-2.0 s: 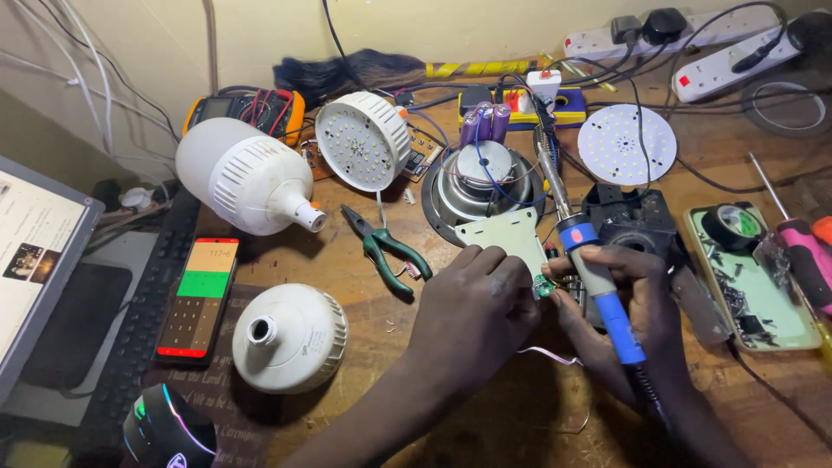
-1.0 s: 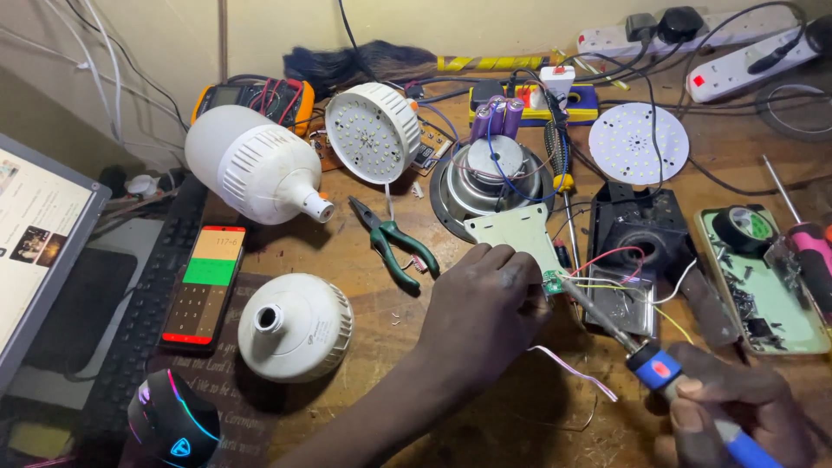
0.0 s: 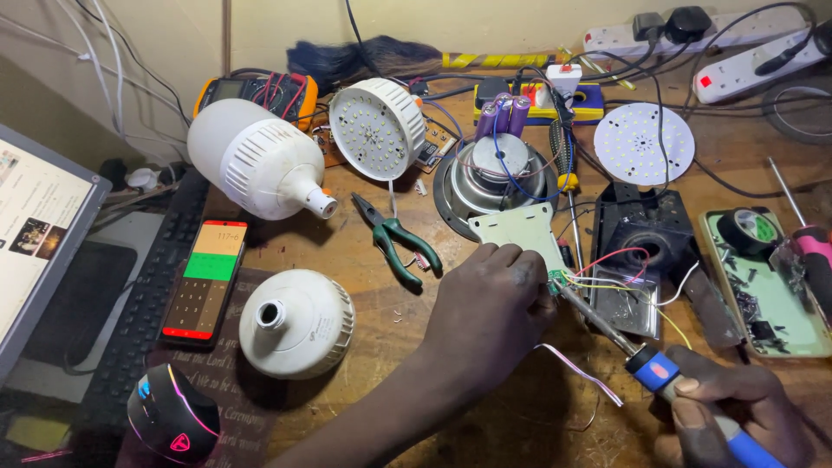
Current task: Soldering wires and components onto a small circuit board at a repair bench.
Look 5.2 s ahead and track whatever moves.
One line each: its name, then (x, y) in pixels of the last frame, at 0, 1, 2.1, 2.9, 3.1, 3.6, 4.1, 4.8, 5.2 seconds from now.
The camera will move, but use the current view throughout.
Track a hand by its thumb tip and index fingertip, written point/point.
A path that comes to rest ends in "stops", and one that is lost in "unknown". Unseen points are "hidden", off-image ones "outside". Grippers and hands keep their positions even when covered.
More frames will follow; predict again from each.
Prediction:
blue and grey soldering iron: (686, 395) (684, 400) (682, 403) (699, 377) (690, 368) (697, 356) (702, 355) (733, 332) (746, 323)
pink and white wire: (560, 358) (559, 358) (560, 359) (551, 358) (542, 355) (537, 352) (528, 343) stops
left hand: (536, 297)/(528, 288) (532, 296)/(526, 292) (532, 300)/(527, 293) (530, 294)/(531, 292) (529, 290)/(530, 289) (551, 303)/(547, 287) (536, 290)/(536, 278) (568, 399)/(564, 398) (566, 386)/(568, 370)
right hand: (683, 402)/(689, 392) (681, 402)/(681, 398) (676, 405)/(680, 401) (692, 383)/(716, 364) (676, 381)/(702, 363) (671, 365)/(710, 353) (673, 363)/(714, 351) (699, 332)/(745, 326) (708, 319)/(750, 311)

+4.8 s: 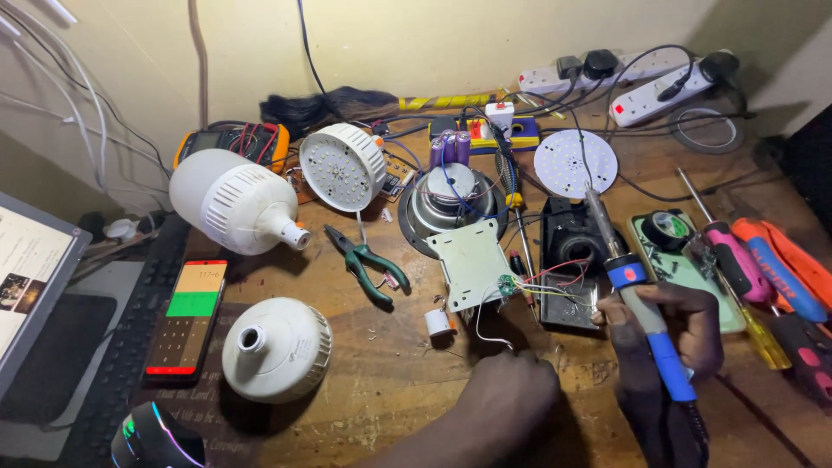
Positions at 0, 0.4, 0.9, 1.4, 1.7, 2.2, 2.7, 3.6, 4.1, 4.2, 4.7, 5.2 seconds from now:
blue and grey soldering iron: (641, 306) (645, 296) (656, 310) (584, 286) (540, 261) (541, 258) (518, 247) (550, 250) (635, 302) (635, 309) (640, 327) (637, 327)
thin piece of solder wire: hidden hidden hidden hidden hidden (468, 276) (461, 272) (447, 263) (473, 281) (476, 280) (490, 273) (489, 279)
left hand: (532, 390)/(530, 391) (529, 379)/(531, 365) (567, 400)/(552, 382) (479, 290)/(498, 276) (496, 287)/(490, 284) (476, 273)/(475, 272) (474, 268)/(480, 261) (449, 273)/(436, 223) (468, 293)/(466, 287) (472, 285)/(462, 285) (471, 277)/(463, 278) (470, 284)/(466, 283)
right hand: (616, 308)/(650, 300) (617, 296)/(649, 285) (630, 316)/(655, 305) (535, 314)/(584, 281) (505, 298)/(535, 253) (504, 300)/(537, 249) (490, 284)/(508, 233) (514, 283)/(545, 239) (646, 302)/(644, 291) (647, 307)/(646, 303) (649, 329)/(642, 321) (652, 326)/(642, 315)

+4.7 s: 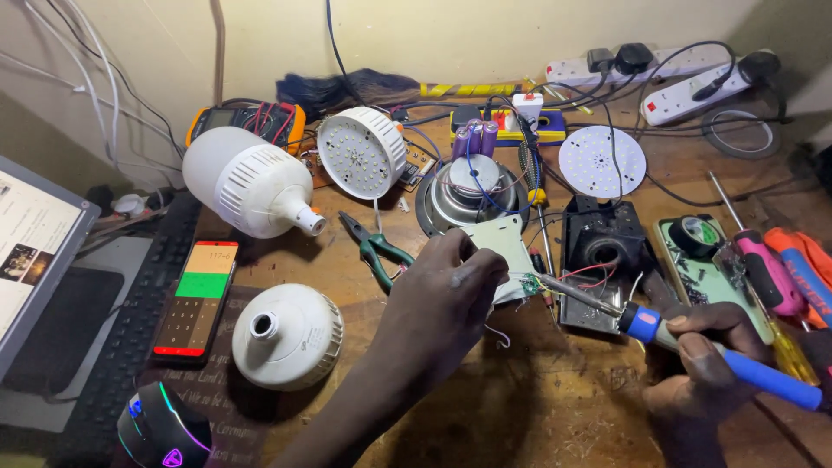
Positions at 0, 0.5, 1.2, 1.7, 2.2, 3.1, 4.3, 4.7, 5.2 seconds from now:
blue and grey soldering iron: (673, 338) (670, 338) (669, 338) (668, 337) (669, 336) (670, 336) (667, 336) (675, 336) (735, 335)
thin piece of solder wire: (517, 273) (516, 279) (524, 279) (525, 279) hidden hidden hidden hidden (506, 251)
left hand: (500, 277)/(491, 277) (497, 283)/(493, 282) (505, 289)/(504, 282) (505, 294)/(507, 281) (503, 288)/(511, 277) (509, 290)/(511, 282) (515, 299)/(515, 285) (514, 290)/(515, 273) (498, 253)/(498, 251)
right hand: (684, 342)/(675, 332) (689, 338)/(675, 325) (687, 338)/(680, 326) (691, 337)/(678, 324) (688, 342)/(679, 324) (689, 333)/(675, 332) (680, 331)/(676, 322) (690, 334)/(681, 324) (743, 331)/(744, 309)

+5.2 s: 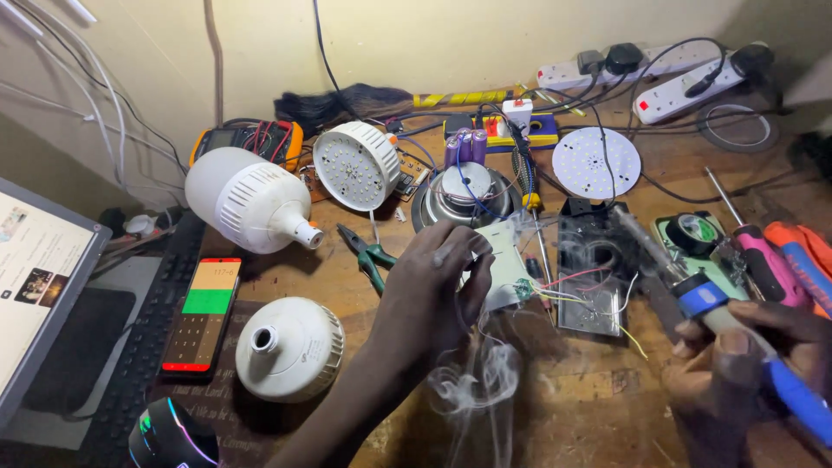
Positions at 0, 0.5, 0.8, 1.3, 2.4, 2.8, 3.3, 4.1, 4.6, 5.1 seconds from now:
blue and grey soldering iron: (732, 330) (694, 321) (720, 336) (712, 339) (674, 317) (674, 341) (666, 339) (655, 332) (563, 270) (554, 257)
thin piece of solder wire: (490, 256) (501, 247) (496, 252) (487, 253) hidden hidden (355, 281) stops
left hand: (482, 258)/(482, 257) (492, 255)/(492, 248) (484, 260)/(495, 251) (470, 270)/(483, 252) (455, 285)/(458, 282) (511, 290)/(514, 279) (506, 289)/(505, 283) (508, 296)/(498, 285) stops
right hand: (739, 326)/(740, 304) (748, 309)/(704, 318) (735, 313)/(701, 337) (693, 337)/(698, 330) (653, 318)/(675, 300) (668, 332)/(682, 342) (663, 330)/(671, 333) (646, 329)/(668, 324) (528, 295)/(562, 255) (528, 293)/(554, 242)

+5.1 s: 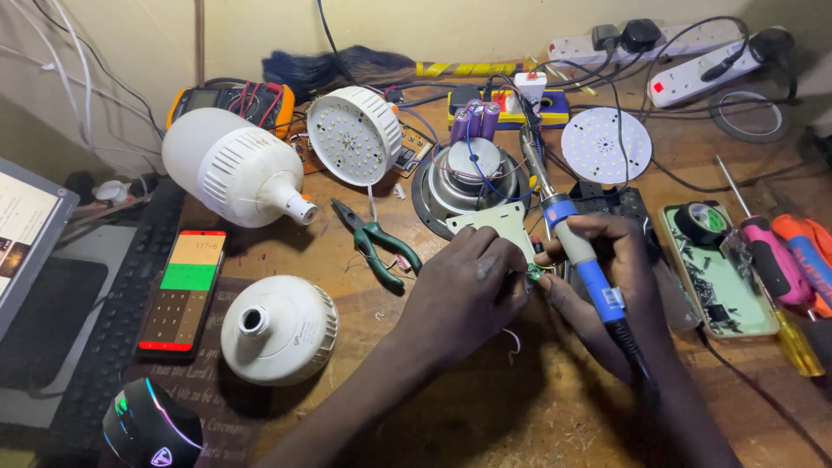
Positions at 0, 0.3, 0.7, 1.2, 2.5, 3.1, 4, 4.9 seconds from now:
blue and grey soldering iron: (575, 243) (571, 240) (560, 242) (568, 245) (563, 245) (594, 254) (642, 378) (646, 377)
right hand: (544, 281)/(576, 227) (543, 280)/(571, 222) (544, 287)/(562, 231) (544, 290)/(568, 231) (537, 290)/(564, 233) (552, 293)/(599, 244) (641, 381)/(655, 366) (636, 380)/(662, 359)

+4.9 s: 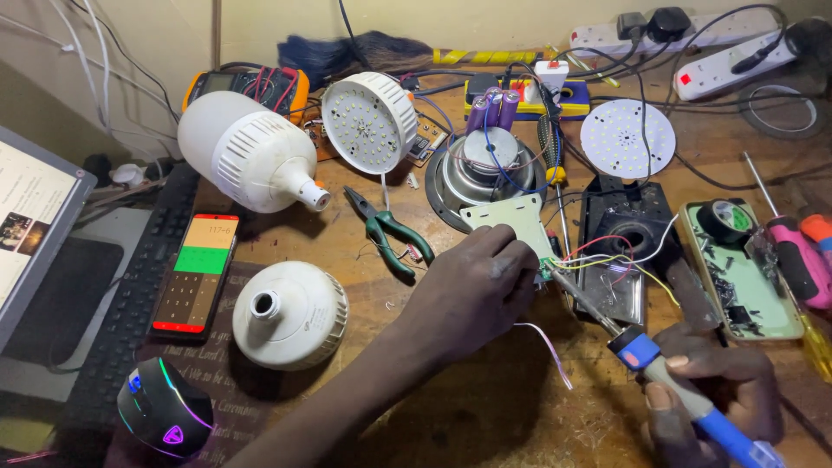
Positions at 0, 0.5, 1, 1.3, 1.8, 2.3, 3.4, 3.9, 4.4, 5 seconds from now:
blue and grey soldering iron: (666, 378) (710, 360) (690, 376) (662, 385) (655, 383) (670, 384) (701, 304) (759, 295) (779, 304) (716, 216)
right hand: (655, 381)/(684, 360) (715, 366)/(715, 338) (668, 392)/(677, 367) (646, 382)/(659, 375) (639, 384)/(645, 374) (655, 388)/(669, 374) (695, 299)/(700, 295) (755, 275)/(768, 278) (768, 291)/(790, 289) (695, 203)/(696, 208)

